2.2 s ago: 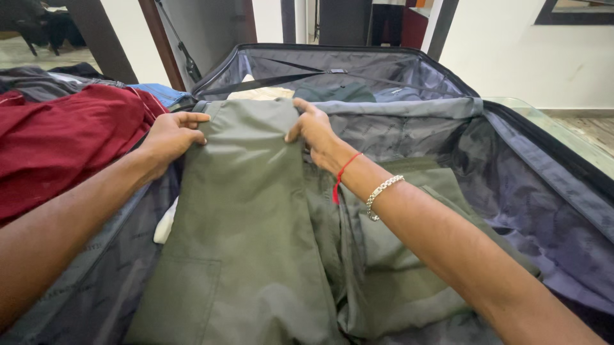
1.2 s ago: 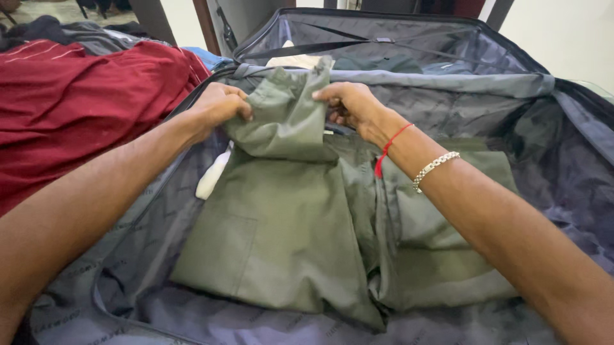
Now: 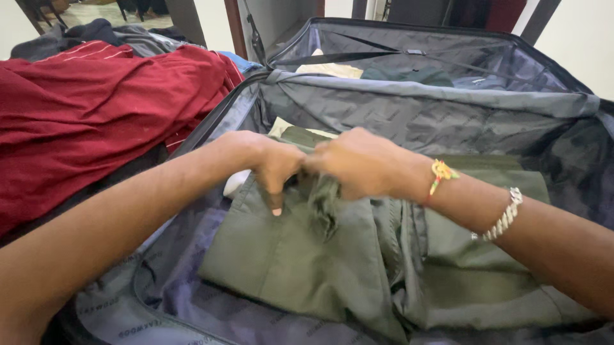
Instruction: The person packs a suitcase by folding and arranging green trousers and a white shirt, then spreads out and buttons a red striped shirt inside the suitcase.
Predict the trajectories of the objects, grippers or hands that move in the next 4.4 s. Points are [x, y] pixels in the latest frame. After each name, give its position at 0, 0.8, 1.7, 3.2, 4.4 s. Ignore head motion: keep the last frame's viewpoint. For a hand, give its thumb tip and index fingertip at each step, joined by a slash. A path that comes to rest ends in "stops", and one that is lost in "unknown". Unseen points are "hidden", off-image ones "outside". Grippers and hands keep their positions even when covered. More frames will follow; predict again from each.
olive green trousers: [365, 240] [360, 243] [367, 244] [386, 228] [390, 228]
left hand: [274, 215]/[306, 183] [238, 260]/[284, 223] [246, 233]/[248, 231] [254, 133]/[257, 125] [276, 174]/[262, 162]
right hand: [342, 185]/[315, 172] [305, 158]/[281, 183] [301, 232]/[309, 243] [379, 140]/[384, 139] [368, 177]/[379, 174]

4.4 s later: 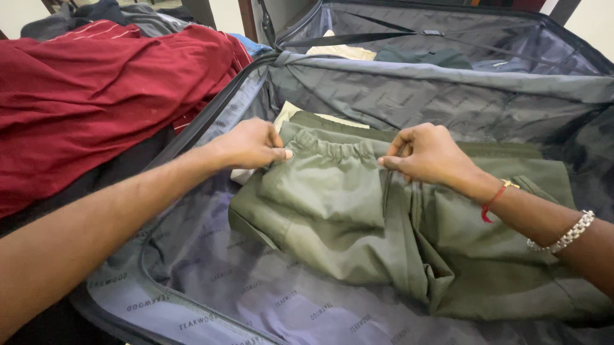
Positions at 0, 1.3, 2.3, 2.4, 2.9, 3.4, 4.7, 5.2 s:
olive green trousers: [403, 216] [403, 213] [413, 212] [413, 204] [413, 208] [413, 205] [416, 201] [421, 201]
left hand: [288, 158]/[273, 146] [249, 223]/[267, 171] [323, 270]/[331, 236] [351, 298]/[366, 261] [365, 298]/[372, 286] [387, 300]/[407, 261] [387, 303]/[414, 306] [405, 310]/[417, 313]
right hand: [382, 163]/[393, 161] [448, 301]/[425, 251] [458, 335]/[434, 252] [448, 340]/[438, 262] [455, 308]/[434, 275] [463, 311]/[433, 277] [461, 315]/[442, 296] [450, 306]/[454, 296]

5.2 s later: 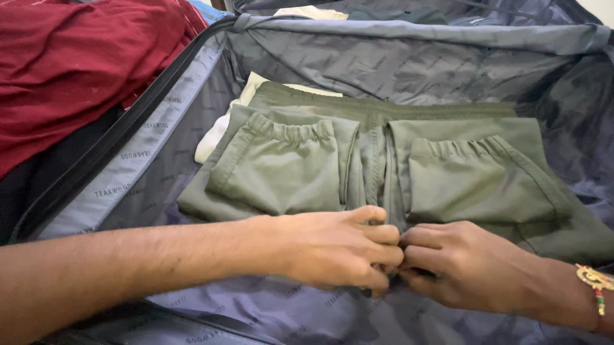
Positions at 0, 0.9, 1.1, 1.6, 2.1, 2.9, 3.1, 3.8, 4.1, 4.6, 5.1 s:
olive green trousers: [376, 177] [375, 182] [375, 178] [371, 186] [378, 181] [375, 187] [372, 190] [364, 194] [365, 204] [368, 193] [371, 196]
left hand: [360, 292]/[372, 293] [365, 304]/[370, 286] [374, 308]/[376, 296] [350, 319]/[366, 273] [365, 302]/[361, 286] [345, 281]/[357, 265] [317, 291]/[336, 273] [237, 172]/[223, 162] [246, 144]/[215, 143] [249, 117]/[241, 105] [264, 123]/[232, 130]
right hand: [408, 282]/[411, 272] [400, 285]/[405, 273] [401, 291]/[400, 274] [410, 298]/[403, 278] [404, 306]/[410, 291] [403, 304]/[382, 279] [412, 312]/[395, 302] [318, 185]/[323, 162] [322, 162]/[331, 136] [345, 129]/[345, 123] [327, 158]/[345, 137]

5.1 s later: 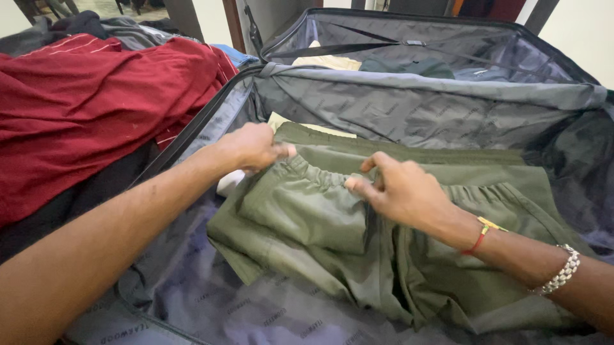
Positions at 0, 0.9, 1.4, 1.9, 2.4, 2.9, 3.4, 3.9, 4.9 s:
olive green trousers: [393, 227] [394, 231] [394, 232] [397, 225] [392, 219] [391, 223] [393, 221] [392, 219] [322, 210]
left hand: [291, 155]/[259, 159] [268, 191]/[265, 162] [265, 209]/[264, 175] [272, 205]/[252, 142] [278, 189]/[264, 172] [278, 182]/[254, 177] [280, 185]/[274, 173] [288, 169]/[292, 146] [275, 131]/[265, 153]
right hand: [353, 190]/[370, 171] [344, 205]/[347, 184] [354, 206]/[349, 191] [342, 273]/[320, 214] [488, 223]/[500, 171] [531, 228]/[556, 232] [538, 217]/[543, 207] [526, 180]/[550, 158] [234, 188]/[254, 160]

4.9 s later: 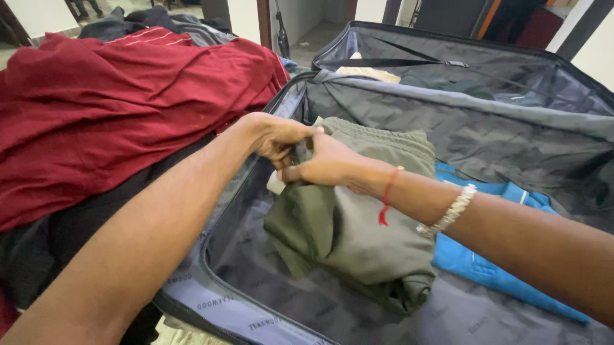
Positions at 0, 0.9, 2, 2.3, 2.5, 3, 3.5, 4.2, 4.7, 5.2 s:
olive green trousers: [357, 211] [362, 200] [354, 206] [356, 205] [369, 196] [438, 222] [447, 224] [453, 222] stops
left hand: [317, 129]/[302, 150] [328, 146]/[306, 149] [346, 152]/[321, 153] [341, 159]/[321, 149] [348, 132]/[341, 140] [382, 193]/[377, 193] [394, 235]/[389, 209] [404, 300]/[399, 242] [397, 248]/[384, 224] [402, 253]/[382, 229]
right hand: [284, 179]/[300, 155] [316, 247]/[296, 206] [418, 200]/[440, 197] [416, 197]/[417, 199] [441, 174]/[438, 171] [497, 230]/[510, 229] [525, 295]/[526, 240] [546, 307]/[520, 234] [561, 297]/[541, 253] [554, 298]/[519, 230]

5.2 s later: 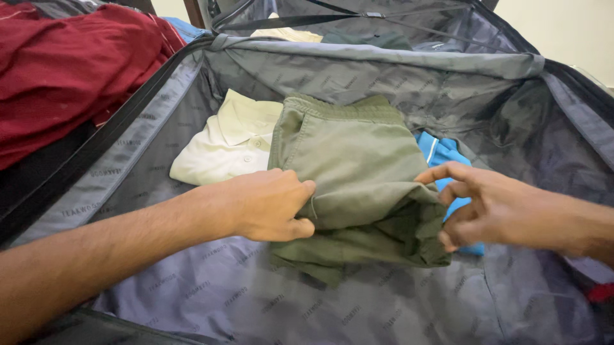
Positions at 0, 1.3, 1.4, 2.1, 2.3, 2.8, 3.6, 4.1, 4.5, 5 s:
olive green trousers: [355, 184] [352, 187] [352, 186] [355, 187] [357, 190] [351, 191] [366, 192] [385, 180] [362, 189] [377, 176]
left hand: [304, 225]/[287, 204] [315, 238]/[328, 224] [325, 240]/[337, 231] [311, 273]/[344, 239] [322, 288]/[328, 240] [337, 269]/[352, 215] [302, 162]/[282, 175] [306, 99]/[298, 103] [311, 155]/[318, 163] [301, 118]/[307, 116]
right hand: [444, 242]/[418, 183] [449, 252]/[431, 234] [450, 250]/[441, 238] [432, 278]/[438, 263] [419, 259]/[431, 248] [398, 274]/[373, 222] [424, 182]/[409, 179] [450, 141]/[430, 160] [418, 169]/[404, 182] [442, 140]/[433, 123]

